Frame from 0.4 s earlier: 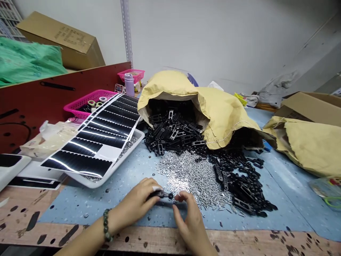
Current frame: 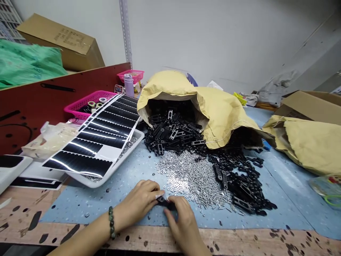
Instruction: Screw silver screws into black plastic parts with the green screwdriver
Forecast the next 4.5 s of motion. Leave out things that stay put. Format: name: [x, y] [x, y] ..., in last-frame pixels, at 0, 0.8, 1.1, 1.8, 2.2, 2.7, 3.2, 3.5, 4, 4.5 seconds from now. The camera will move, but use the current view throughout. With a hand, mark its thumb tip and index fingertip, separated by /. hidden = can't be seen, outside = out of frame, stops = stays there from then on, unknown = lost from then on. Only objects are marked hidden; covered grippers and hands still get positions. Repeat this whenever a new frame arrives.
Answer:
black plastic part: [164, 202] [156, 197] stops
black plastic part: hidden hidden [156, 163] [166, 163] [167, 165] [162, 172] [163, 188] [162, 190] [155, 192] [155, 192]
black plastic part: hidden hidden hidden hidden hidden hidden hidden hidden [188, 151] [173, 152]
left hand: [157, 201]/[165, 195] [148, 171]/[150, 156] [159, 166]/[161, 166] [169, 165]/[170, 168] [172, 167]/[173, 167] [167, 175]/[163, 181] [164, 188]/[168, 188] [161, 186]/[164, 191] [174, 153]/[175, 153] [178, 156]/[174, 161]
right hand: [170, 208]/[167, 201] [162, 154]/[161, 145] [192, 162]/[185, 153] [200, 159]/[197, 157] [183, 166]/[180, 166] [175, 177]/[169, 175] [173, 193]/[169, 190] [175, 176]/[174, 176] [189, 158]/[188, 154] [190, 148]/[187, 145]

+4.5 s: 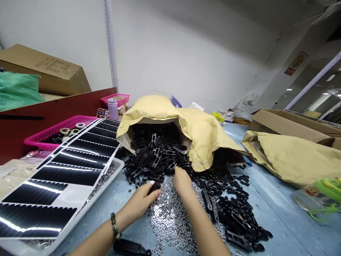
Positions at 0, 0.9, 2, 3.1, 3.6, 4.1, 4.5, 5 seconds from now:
black plastic part: [155, 187] [142, 211] [139, 236] [129, 239] stops
black plastic part: hidden hidden hidden [151, 181] [155, 191] [151, 198] [142, 223] [139, 213]
left hand: [162, 189]/[158, 194] [148, 213]/[147, 218] [145, 232]/[150, 234] [157, 181]/[155, 189] [161, 193]/[163, 190] [158, 201]/[153, 206] [139, 225]/[138, 227] [141, 214]/[147, 216]
right hand: [178, 174]/[174, 170] [156, 207]/[160, 207] [159, 240]/[153, 236] [180, 176]/[179, 173] [163, 186]/[165, 184] [161, 195]/[163, 196] [150, 225]/[148, 220] [152, 224]/[155, 212]

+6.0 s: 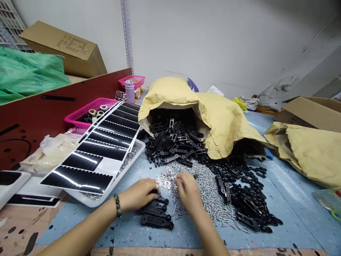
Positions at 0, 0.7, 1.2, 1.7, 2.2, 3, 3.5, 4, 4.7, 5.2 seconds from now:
black plastic part: hidden [162, 167] [170, 172] [169, 171] [169, 170] [147, 169] [149, 173] [156, 188] [156, 190] [156, 191]
left hand: [158, 195]/[161, 197] [168, 160]/[167, 163] [178, 171]/[173, 175] [177, 173]/[173, 177] [176, 171]/[175, 175] [155, 169]/[152, 173] [152, 173]/[154, 174] [157, 185]/[163, 187] [156, 184]/[160, 186] [155, 188]/[160, 188]
right hand: [176, 179]/[172, 177] [195, 170]/[195, 169] [206, 161]/[207, 159] [205, 162]/[203, 158] [202, 158]/[202, 154] [166, 182]/[164, 181] [165, 187]/[160, 188] [165, 192]/[161, 191] [165, 193]/[161, 193] [165, 194]/[161, 195]

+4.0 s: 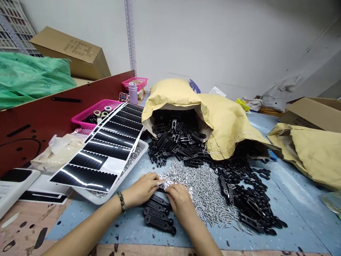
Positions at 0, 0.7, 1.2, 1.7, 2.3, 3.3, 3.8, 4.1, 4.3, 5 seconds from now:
black plastic part: [159, 188] [160, 191] [160, 191] [158, 192] [158, 193] [159, 199] [157, 197] stops
left hand: [160, 185]/[166, 187] [159, 185]/[164, 186] [159, 189]/[163, 189] [160, 185]/[164, 187] [158, 190]/[163, 191] [158, 193]/[163, 190] unknown
right hand: [168, 193]/[164, 191] [168, 194]/[165, 193] [168, 194]/[164, 195] [167, 197]/[164, 197] [167, 197]/[165, 197] [164, 238]/[168, 207] [205, 211]/[207, 200] [219, 203]/[219, 197] [214, 195]/[214, 191] [215, 191]/[210, 189]

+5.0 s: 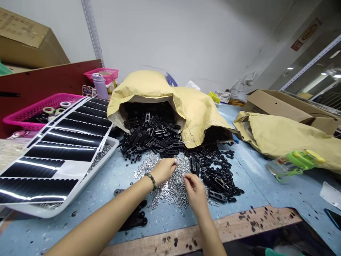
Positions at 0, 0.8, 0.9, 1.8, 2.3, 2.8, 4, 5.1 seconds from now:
left hand: [179, 168]/[178, 165] [126, 206]/[130, 209] [126, 207]/[131, 211] [172, 172]/[171, 169] [153, 164]/[153, 169] [122, 196]/[123, 200] [130, 213]/[133, 219] [128, 233]/[138, 214]
right hand: [186, 178]/[182, 176] [138, 193]/[133, 195] [138, 193]/[133, 196] [176, 174]/[174, 176] [158, 184]/[156, 188] [138, 201]/[133, 204] [175, 178]/[174, 181] unknown

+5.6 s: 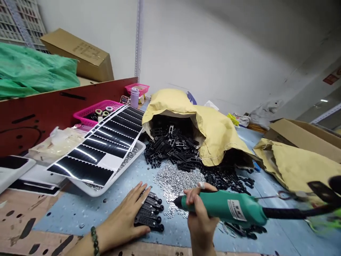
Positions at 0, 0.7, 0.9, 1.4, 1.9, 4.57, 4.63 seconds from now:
green electric screwdriver: [223, 206] [181, 182] [179, 181] [188, 191] [192, 189] hidden [186, 218]
right hand: [197, 194]/[203, 187] [164, 179]/[166, 179] [162, 180]/[166, 177] [168, 189]/[169, 187] [169, 188]/[169, 186] unknown

